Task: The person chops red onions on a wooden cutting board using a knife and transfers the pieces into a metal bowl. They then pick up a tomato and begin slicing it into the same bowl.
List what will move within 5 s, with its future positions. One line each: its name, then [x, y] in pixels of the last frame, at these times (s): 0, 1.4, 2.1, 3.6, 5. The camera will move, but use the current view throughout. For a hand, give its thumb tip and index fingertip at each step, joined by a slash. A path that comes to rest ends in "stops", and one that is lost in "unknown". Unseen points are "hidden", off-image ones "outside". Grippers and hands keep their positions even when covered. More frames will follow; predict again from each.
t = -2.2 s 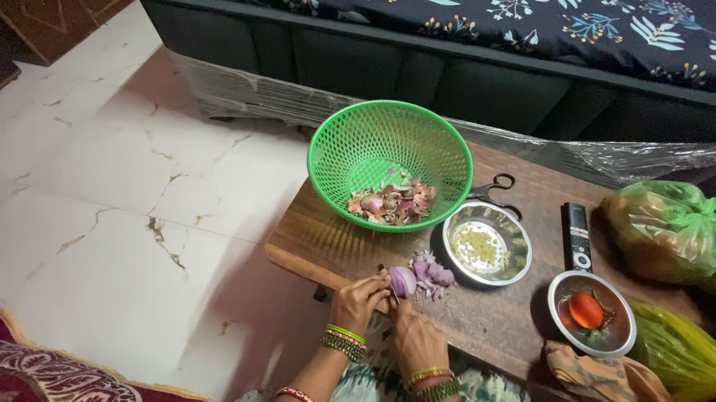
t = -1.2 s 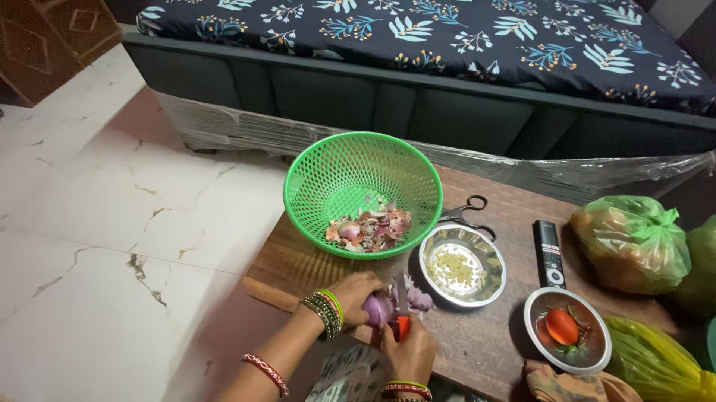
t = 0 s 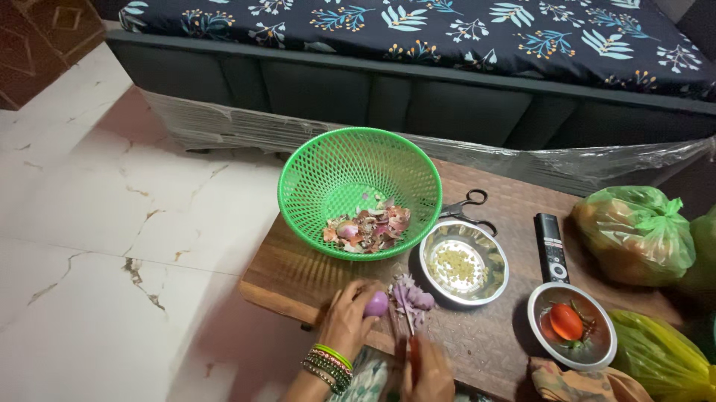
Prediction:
knife with orange-red handle: [411, 328] [391, 330] [386, 313] [388, 341] [390, 340]
left hand: [373, 322]/[377, 284] [380, 314]/[377, 282] [373, 311]/[374, 287] [374, 316]/[372, 293] [367, 315]/[358, 298]
right hand: [411, 354]/[416, 332] [399, 379]/[403, 337] [393, 350]/[393, 318] [389, 369]/[390, 335] [391, 370]/[394, 337]

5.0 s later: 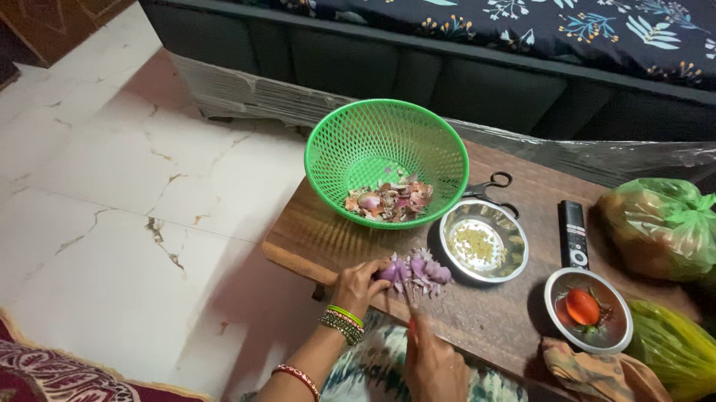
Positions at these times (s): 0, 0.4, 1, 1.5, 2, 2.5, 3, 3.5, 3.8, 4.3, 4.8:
knife with orange-red handle: [409, 307] [399, 287] [400, 312] [395, 286] [390, 284] [389, 279] [400, 297] [390, 283] [394, 298] [396, 297] [390, 284]
right hand: [409, 335]/[413, 305] [398, 317]/[404, 293] [400, 346]/[405, 309] [393, 321]/[400, 289] [398, 328]/[395, 282] [395, 322]/[398, 283] [398, 337]/[405, 304] [394, 314]/[397, 284] [395, 335]/[400, 303] [396, 323]/[401, 295] [397, 319]/[393, 282]

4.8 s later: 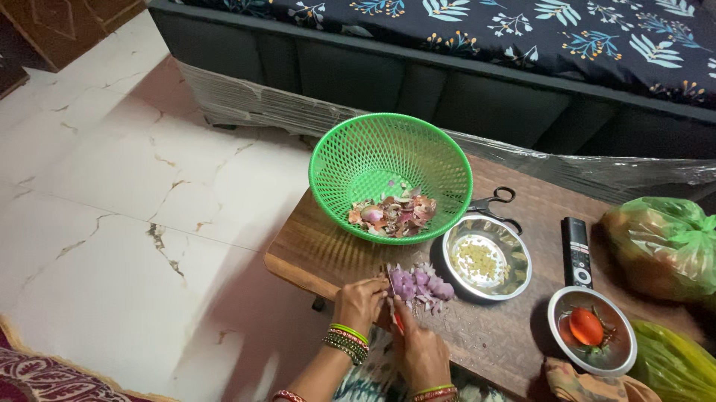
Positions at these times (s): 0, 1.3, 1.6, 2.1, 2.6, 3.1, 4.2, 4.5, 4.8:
knife with orange-red handle: [394, 299] [396, 301] [391, 298] [409, 317] [394, 304] [391, 301] [397, 322] [464, 355] [521, 360]
left hand: [382, 290]/[386, 282] [383, 293]/[387, 286] [381, 290]/[386, 282] [383, 293]/[382, 275] [382, 293]/[382, 284] [378, 291]/[381, 282] [381, 292]/[381, 286] [385, 293]/[389, 285] [446, 339]/[455, 333]
right hand: [401, 336]/[397, 298] [405, 339]/[402, 301] [406, 328]/[397, 297] [407, 346]/[418, 318] [401, 336]/[404, 323] [400, 337]/[405, 322] [408, 352]/[412, 334] [453, 376]/[462, 368] [495, 365]/[513, 364]

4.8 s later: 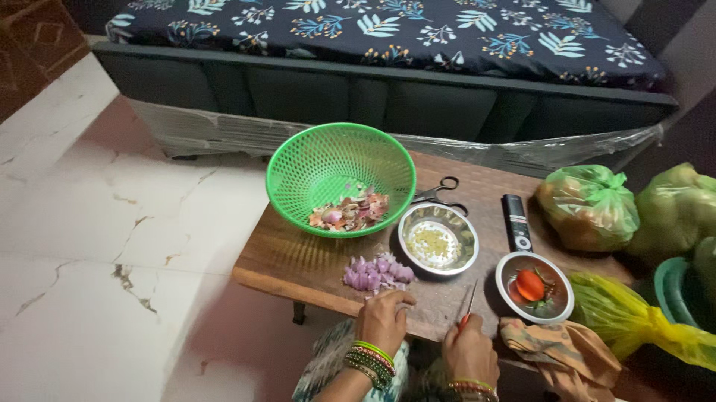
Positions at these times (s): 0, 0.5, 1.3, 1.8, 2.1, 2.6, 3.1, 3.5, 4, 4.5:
knife with orange-red handle: [465, 314] [466, 269] stops
chopped red onion pieces: [377, 274] [383, 275] [388, 264] [444, 235] [445, 247] [432, 246] stops
left hand: [401, 309]/[409, 302] [380, 313]/[349, 259] [379, 273]/[381, 251] [439, 225]/[445, 212] [433, 225]/[438, 225] [436, 231]/[440, 223] [353, 248]/[364, 240] [360, 264]/[372, 249] [346, 271]/[358, 257] [350, 282]/[356, 263]
right hand: [451, 328]/[467, 325] [396, 303]/[420, 264] [382, 279]/[389, 250] [441, 249]/[439, 220] [459, 227]/[452, 218] [453, 223]/[449, 213] [423, 271]/[414, 256] [380, 277]/[378, 260] [377, 273]/[367, 257] [369, 291]/[374, 269]

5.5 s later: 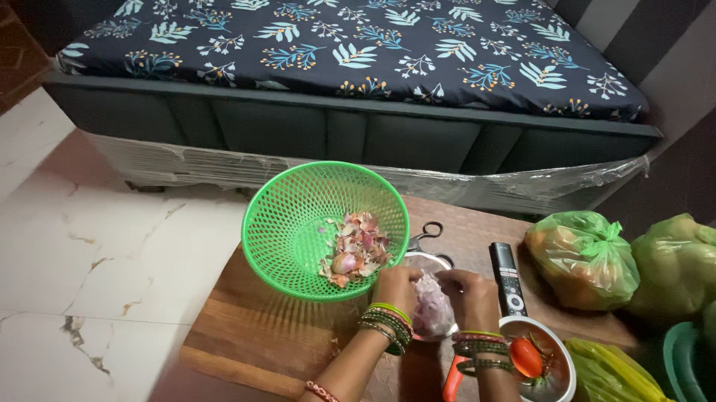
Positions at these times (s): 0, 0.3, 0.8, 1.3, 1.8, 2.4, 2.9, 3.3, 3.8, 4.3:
left hand: [406, 284]/[419, 275] [414, 294]/[427, 284] [331, 326]/[341, 316] [307, 371]/[319, 359] [313, 370]/[321, 355] [319, 376]/[327, 360] [415, 293]/[421, 282] [419, 296]/[428, 288] [336, 338]/[337, 320] outside
right hand: [446, 284]/[441, 275] [434, 292]/[427, 276] [440, 308]/[433, 296] [338, 388]/[324, 363] [353, 379]/[345, 356] [335, 376]/[335, 362] [427, 300]/[429, 287] [449, 297]/[448, 294] [363, 355]/[345, 346] [354, 384]/[339, 370]

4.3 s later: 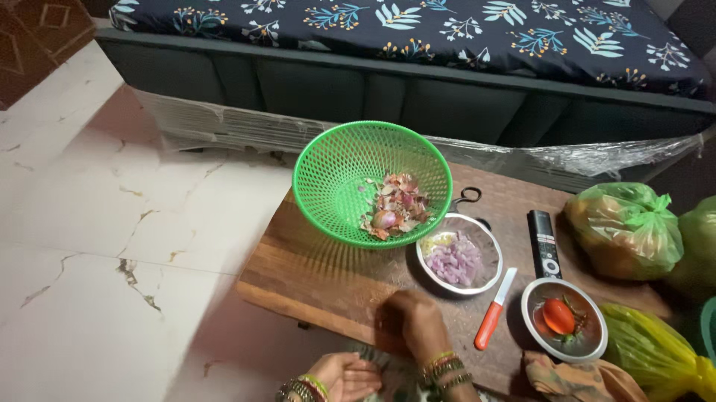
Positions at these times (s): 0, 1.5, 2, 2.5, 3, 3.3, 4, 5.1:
left hand: [358, 351]/[372, 366] [357, 336]/[373, 337] [358, 339]/[372, 345] [375, 336]/[394, 345] [457, 211]/[464, 218] [457, 195]/[477, 203] [459, 187]/[474, 193] [474, 239]/[487, 203]
right hand: [401, 312]/[387, 300] [369, 345]/[361, 331] [363, 357]/[362, 345] [427, 318]/[428, 310] [484, 250]/[483, 235] [481, 241]/[482, 233] [476, 246]/[475, 238] [507, 238]/[508, 227]

